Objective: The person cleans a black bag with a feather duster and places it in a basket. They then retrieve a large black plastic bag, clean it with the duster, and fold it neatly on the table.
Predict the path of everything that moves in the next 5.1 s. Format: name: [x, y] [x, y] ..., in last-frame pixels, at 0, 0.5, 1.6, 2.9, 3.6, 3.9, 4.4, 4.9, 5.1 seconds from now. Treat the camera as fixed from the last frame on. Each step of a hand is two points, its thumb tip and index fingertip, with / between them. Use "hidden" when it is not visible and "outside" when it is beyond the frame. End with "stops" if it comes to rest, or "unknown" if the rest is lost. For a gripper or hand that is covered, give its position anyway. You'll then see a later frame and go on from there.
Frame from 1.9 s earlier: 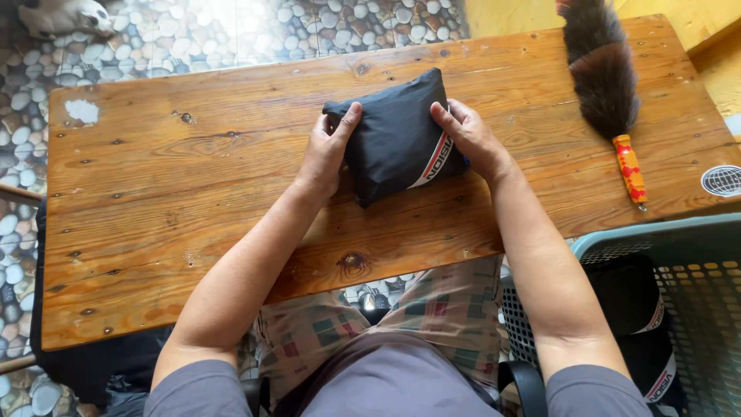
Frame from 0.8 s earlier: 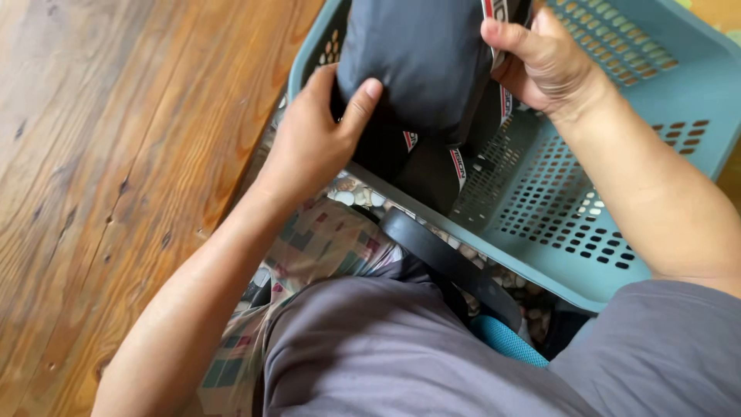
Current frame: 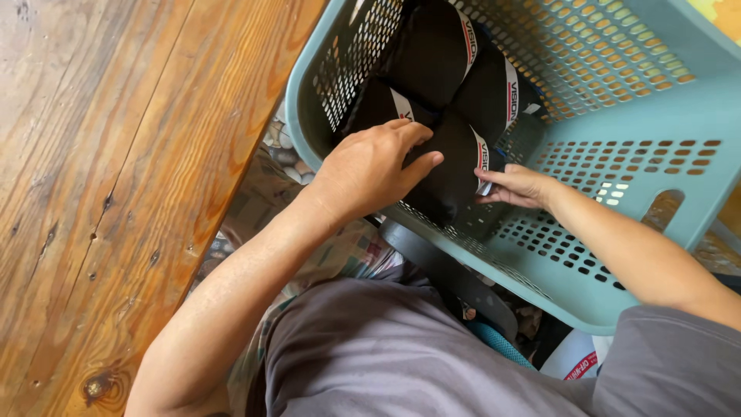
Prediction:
small black pouch with VISION label: [446, 171] [576, 323] hidden hidden hidden hidden hidden hidden hidden
left hand: [435, 159]/[428, 137] [583, 300]/[584, 280] [138, 272]/[109, 257] [56, 397]/[62, 395] [78, 388]/[71, 402] [69, 395]/[65, 399] outside [39, 397]/[40, 396] [44, 413]/[41, 409]
right hand: [473, 173]/[469, 175] [572, 339]/[587, 331] [289, 223]/[270, 204] [83, 406]/[90, 396] [104, 360]/[135, 343] [106, 359]/[140, 337] [99, 363]/[152, 350] [56, 377]/[108, 366] [67, 373]/[98, 366]

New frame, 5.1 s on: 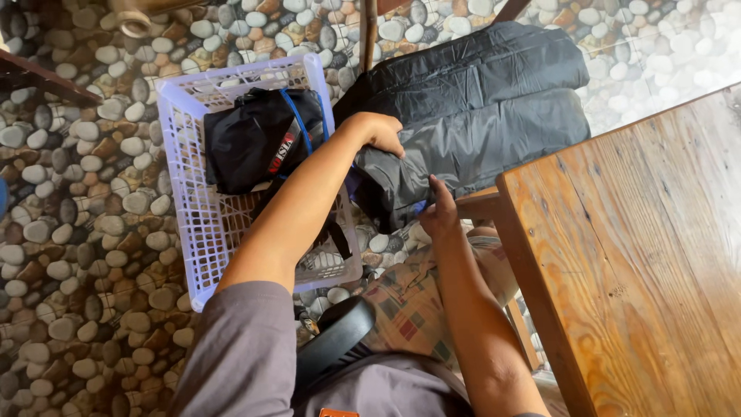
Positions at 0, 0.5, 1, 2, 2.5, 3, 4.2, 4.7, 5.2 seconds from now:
large black plastic cover with blue and silver trim: [469, 148] [437, 177] [338, 235] outside outside outside outside stops
left hand: [404, 155]/[395, 139] [343, 179]/[347, 163] [232, 237]/[252, 217] unknown
right hand: [432, 166]/[422, 175] [448, 164]/[431, 166] [436, 167]/[434, 168] outside outside outside outside outside outside

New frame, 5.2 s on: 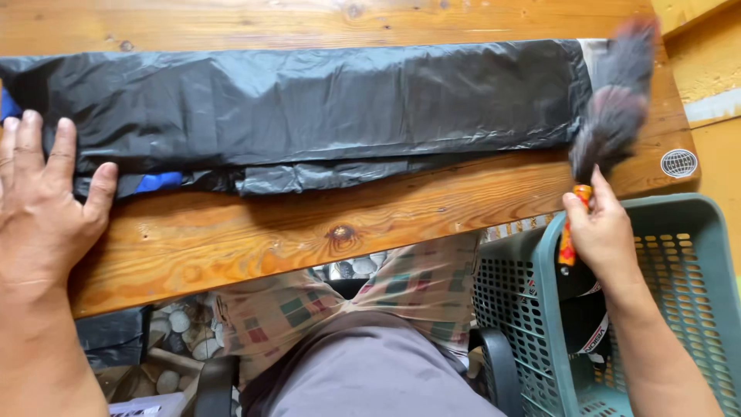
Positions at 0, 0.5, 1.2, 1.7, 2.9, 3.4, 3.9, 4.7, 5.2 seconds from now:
feather duster with orange handle: [609, 125] [475, 129] [566, 83] [554, 67] outside [573, 14] [267, 196] [540, 89] [227, 170]
large black plastic cover with blue and silver trim: [318, 114] [318, 114] [354, 116] [350, 108] [341, 100] [350, 102] stops
left hand: [108, 167]/[67, 123] [104, 179]/[52, 135] [225, 174]/[254, 126] [211, 157]/[226, 127] [155, 27]/[125, 12] [190, 78]/[143, 18] [136, 92]/[83, 37] [141, 95]/[92, 42] [140, 93]/[92, 38]
right hand: [559, 198]/[585, 166] [498, 213]/[495, 174] [568, 144]/[591, 121] [570, 135]/[586, 132] outside [555, 70]/[565, 71] [381, 253]/[361, 202] [533, 164]/[537, 146] [358, 263]/[344, 203]

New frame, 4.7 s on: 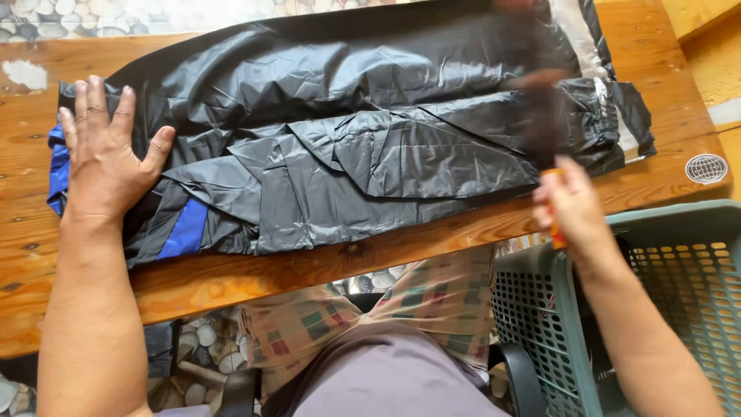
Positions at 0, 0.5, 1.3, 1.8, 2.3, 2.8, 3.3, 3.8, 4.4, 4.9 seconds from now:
feather duster with orange handle: [542, 110] [272, 200] [616, 118] [661, 97] [676, 115] [673, 103] [616, 60] [534, 140] [674, 156] outside
large black plastic cover with blue and silver trim: [359, 133] [359, 133] [359, 133] [359, 133] [359, 133] [372, 142] [359, 133] [372, 144] [390, 140] [408, 147]
left hand: [171, 133]/[130, 89] [169, 131]/[130, 85] [159, 129]/[110, 85] [324, 194]/[343, 140] [346, 187]/[363, 149] [361, 190]/[378, 151] [455, 173]/[460, 128] [462, 153]/[457, 115] [448, 216]/[459, 176] [445, 51]/[449, 56]
right hand: [542, 181]/[546, 163] [368, 284]/[354, 225] [585, 183]/[607, 161] [623, 143]/[647, 149] [635, 164]/[660, 166] [628, 142]/[636, 138] [604, 50]/[612, 47] [579, 213]/[574, 177] [656, 212]/[672, 195] [695, 220]/[711, 194]

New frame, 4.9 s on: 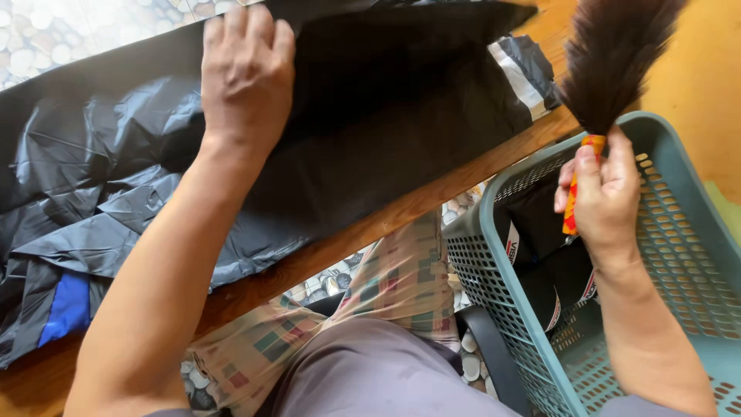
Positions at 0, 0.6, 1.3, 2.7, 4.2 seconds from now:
feather duster with orange handle: [608, 75] [465, 113] [423, 126] [376, 136] [319, 165]
large black plastic cover with blue and silver trim: [272, 156] [271, 153] [241, 157] hidden [252, 153]
left hand: [274, 45]/[277, 50] [281, 147]/[251, 93] [259, 264]/[234, 186] unknown
right hand: [581, 150]/[591, 120] [476, 192]/[473, 176] [422, 215]/[425, 213] [431, 240]/[439, 193] [360, 273]/[364, 210]

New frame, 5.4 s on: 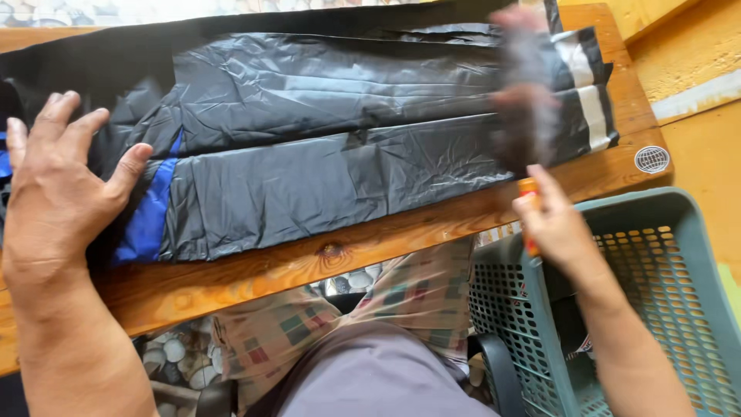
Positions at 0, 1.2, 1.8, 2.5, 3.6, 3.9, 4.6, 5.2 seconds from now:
feather duster with orange handle: [526, 122] [628, 80] [637, 76] [637, 76] [637, 76] [637, 76] [618, 75] [489, 132]
large black plastic cover with blue and silver trim: [318, 139] [318, 139] [333, 137] [329, 162] [322, 139] [329, 137] [324, 132] [324, 132]
left hand: [144, 150]/[102, 115] [139, 149]/[109, 118] [218, 263]/[232, 200] [179, 258]/[203, 221] [198, 143]/[153, 97] [123, 165]/[76, 122] [124, 159]/[78, 118] [29, 138]/outside
right hand: [516, 205]/[528, 169] [621, 139]/[638, 116] [532, 184]/[512, 141] [590, 170]/[541, 150] [419, 130]/[415, 87] [489, 98]/[490, 70] [608, 142]/[624, 134] [492, 202]/[501, 178]

